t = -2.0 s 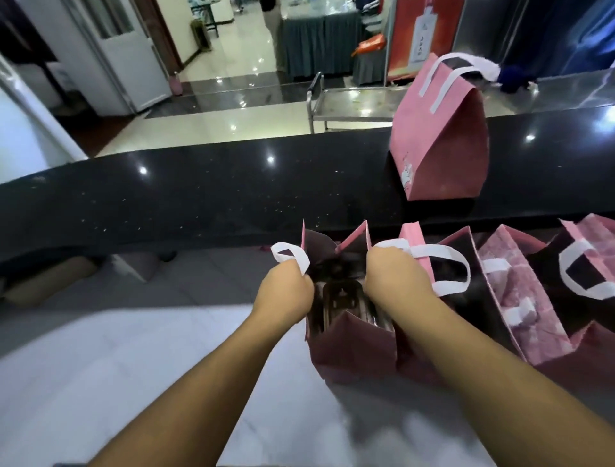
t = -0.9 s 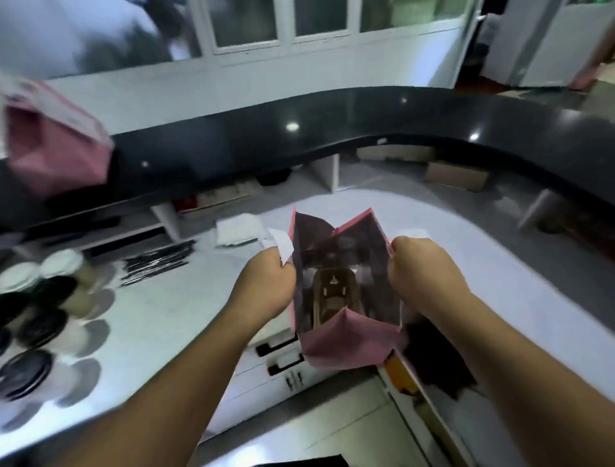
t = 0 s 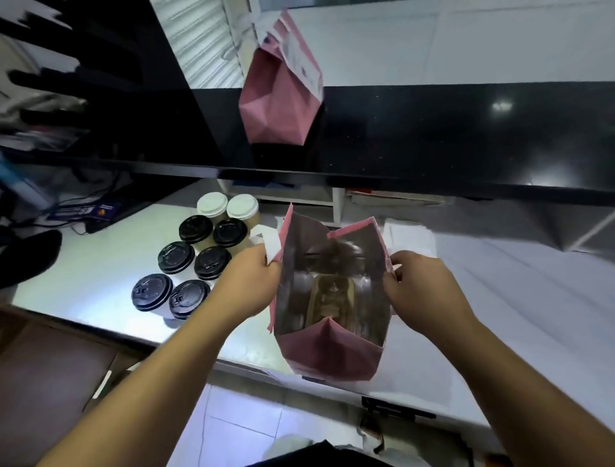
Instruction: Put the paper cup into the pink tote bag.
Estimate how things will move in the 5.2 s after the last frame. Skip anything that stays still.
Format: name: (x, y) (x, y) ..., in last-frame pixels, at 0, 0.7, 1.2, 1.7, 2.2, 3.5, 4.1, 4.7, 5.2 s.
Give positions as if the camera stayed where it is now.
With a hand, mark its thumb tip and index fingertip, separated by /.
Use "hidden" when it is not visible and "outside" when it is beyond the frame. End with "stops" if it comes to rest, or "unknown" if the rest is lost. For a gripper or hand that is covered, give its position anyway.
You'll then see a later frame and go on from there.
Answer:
pink tote bag with white handles: (332, 297) (317, 280) (317, 281) (309, 279) (314, 289) (307, 278) (294, 278) stops
white paper cup with black lid: (190, 299) (190, 299) (194, 297) (179, 247) (320, 225) (337, 276) (325, 271) stops
white paper cup with black lid: (154, 293) (154, 293) (154, 293) (154, 293) (154, 293) (154, 293) (154, 293) (159, 288) (199, 180)
left hand: (272, 258)/(270, 273) (251, 235)/(256, 250) (204, 310)/(194, 281) (176, 268)/(180, 226) (321, 241)/(331, 199) (326, 281)/(337, 258) (186, 261)/(183, 243) (164, 297)/(147, 270) (201, 209)/(188, 139)
right hand: (384, 266)/(383, 267) (349, 256)/(355, 255) (346, 250)/(353, 256) (332, 253)/(338, 258) (344, 258)/(346, 261) (351, 261)/(351, 275) (328, 254)/(329, 265) (324, 253)/(325, 264) (331, 255)/(333, 268)

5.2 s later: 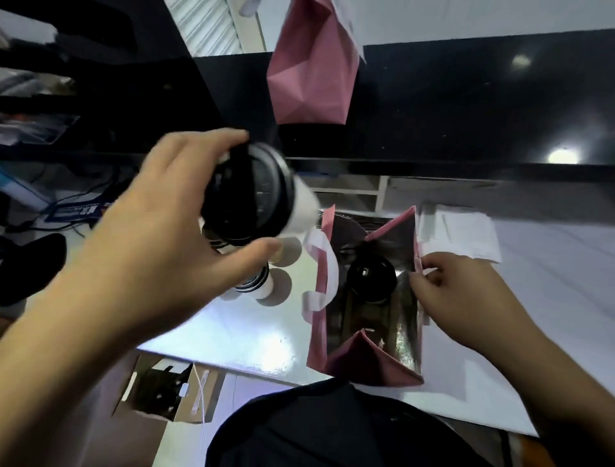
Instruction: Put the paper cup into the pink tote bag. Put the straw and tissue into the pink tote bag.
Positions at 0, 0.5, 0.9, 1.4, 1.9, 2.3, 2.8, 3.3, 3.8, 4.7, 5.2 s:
pink tote bag with white handles: (367, 300) (391, 311) (384, 301) (373, 298) (380, 294) (378, 285) (371, 270) (376, 272) (381, 277) (389, 293) (388, 288)
white paper cup with black lid: (259, 195) (401, 295) (389, 327) (385, 338) (376, 316) stops
wrapped black straws: hidden hidden hidden hidden hidden hidden hidden (330, 207) (319, 145) (439, 278) (472, 284)
left hand: (276, 245)/(245, 139) (398, 319)/(415, 265) (367, 322)/(402, 295) (370, 320)/(402, 309) (314, 197)/(318, 197) (338, 234)/(341, 236) (344, 231)/(344, 231) (331, 224)/(337, 221) (281, 184)/(290, 183) (405, 280)/(398, 286) (424, 229)/(435, 233)
right hand: (414, 273)/(417, 289) (438, 282)/(442, 301) (440, 287)/(441, 301) (432, 285)/(435, 300) (439, 278)/(448, 301) (425, 281)/(437, 295) (415, 272)/(430, 287) (416, 268)/(429, 287) (431, 267)/(434, 288) (447, 272)/(453, 297) (458, 268)/(468, 296)

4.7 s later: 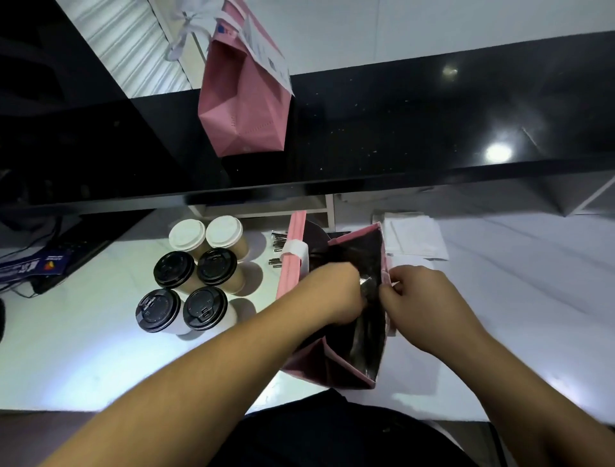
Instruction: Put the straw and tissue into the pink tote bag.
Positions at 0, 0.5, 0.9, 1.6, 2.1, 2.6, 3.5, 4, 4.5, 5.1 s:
pink tote bag with white handles: (338, 310) (337, 305) (370, 305) (396, 291) (406, 284) (403, 285) (406, 285) (402, 284) (393, 295) (385, 308)
wrapped black straws: (365, 294) (411, 334) stops
white paper tissues: (415, 236) (415, 236) (415, 236) (415, 236) (415, 236) (421, 236) (420, 237) (413, 233) (370, 215) (411, 305)
left hand: (354, 293)/(346, 301) (358, 244)/(369, 247) (367, 202)/(370, 213) (397, 241)/(394, 246) (406, 234)/(401, 232) (394, 229)/(393, 229) (391, 221)/(395, 208) (396, 212)/(396, 210) (343, 218)/(349, 220) (403, 262)/(411, 271)
right hand: (387, 281)/(396, 304) (396, 276)/(408, 301) (434, 280)/(442, 303) (455, 278)/(462, 303) (455, 273)/(463, 294) (453, 274)/(461, 293) (454, 274)/(458, 291) (453, 272)/(461, 294) (446, 272)/(454, 296) (443, 294)/(448, 301)

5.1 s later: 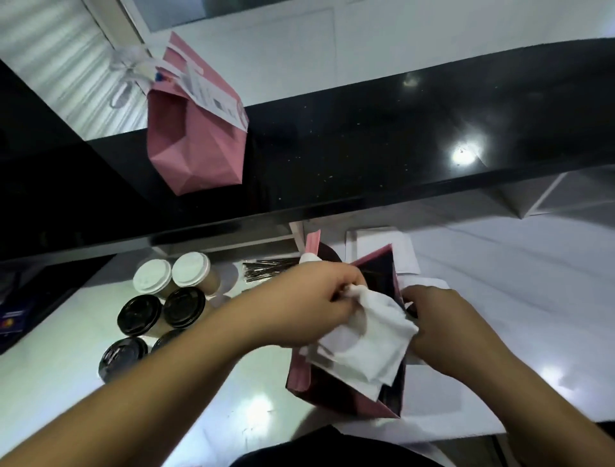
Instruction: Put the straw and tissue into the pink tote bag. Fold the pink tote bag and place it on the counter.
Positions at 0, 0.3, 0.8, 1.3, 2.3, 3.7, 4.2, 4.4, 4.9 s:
pink tote bag with white handles: (348, 339) (352, 338) (347, 336) (345, 328) (288, 329) (281, 333) (284, 336) stops
white paper tissues: (365, 339) (363, 327) (343, 325) (315, 316) (315, 316) hidden hidden hidden hidden
left hand: (353, 296)/(361, 305) (342, 299)/(350, 301) (328, 284)/(330, 293) (335, 362)/(345, 354) (218, 304)/(237, 305) (235, 327)/(233, 296) (231, 322)/(242, 311) (243, 322)/(249, 308) (239, 315)/(247, 304)
right hand: (402, 319)/(407, 325) (402, 301)/(421, 327) (403, 301)/(417, 322) (375, 271)/(390, 279) (347, 287)/(369, 314) (326, 309)/(333, 266) (335, 305)/(324, 296) (334, 305)/(327, 296) (321, 295)/(315, 288)

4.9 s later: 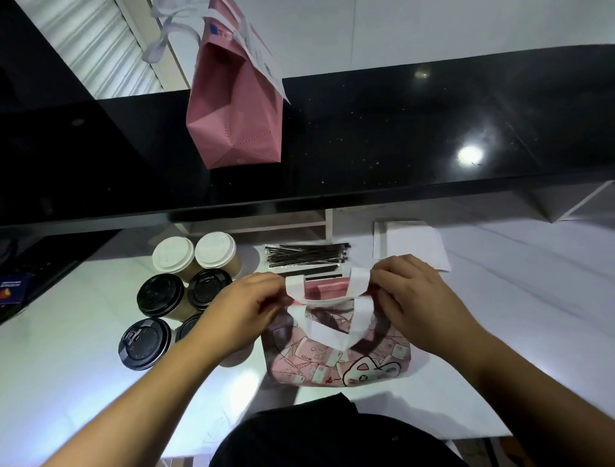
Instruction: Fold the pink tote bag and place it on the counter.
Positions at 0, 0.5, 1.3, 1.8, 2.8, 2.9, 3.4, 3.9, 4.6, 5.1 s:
pink tote bag with white handles: (334, 332) (338, 336) (335, 337) (336, 337) (341, 346) (349, 350) (413, 171) (350, 92) (323, 95) (335, 104)
left hand: (282, 303)/(291, 292) (327, 291)/(333, 284) (280, 308)/(291, 296) (274, 316)/(283, 300) (299, 309)/(312, 300) (292, 275)/(301, 268) (304, 195)/(304, 157) (326, 118)/(302, 66) (303, 129)/(278, 78) (328, 159)/(299, 106)
right hand: (377, 289)/(367, 280) (338, 293)/(332, 288) (396, 302)/(393, 297) (391, 304)/(386, 298) (377, 309)/(365, 312) (383, 293)/(377, 305) outside/(479, 18) outside outside/(331, 15) (374, 19)/(381, 46)

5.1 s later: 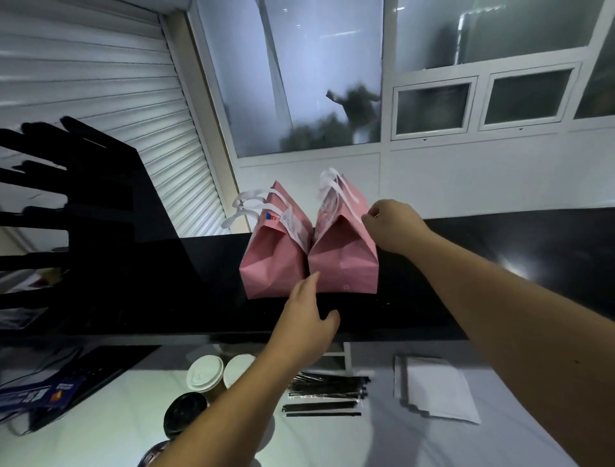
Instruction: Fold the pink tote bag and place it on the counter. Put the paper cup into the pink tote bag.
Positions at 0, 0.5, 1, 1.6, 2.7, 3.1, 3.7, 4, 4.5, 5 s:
left hand: (338, 308)/(318, 268) (430, 378)/(430, 333) outside unknown
right hand: (370, 217)/(378, 230) (487, 364)/(492, 379) outside unknown

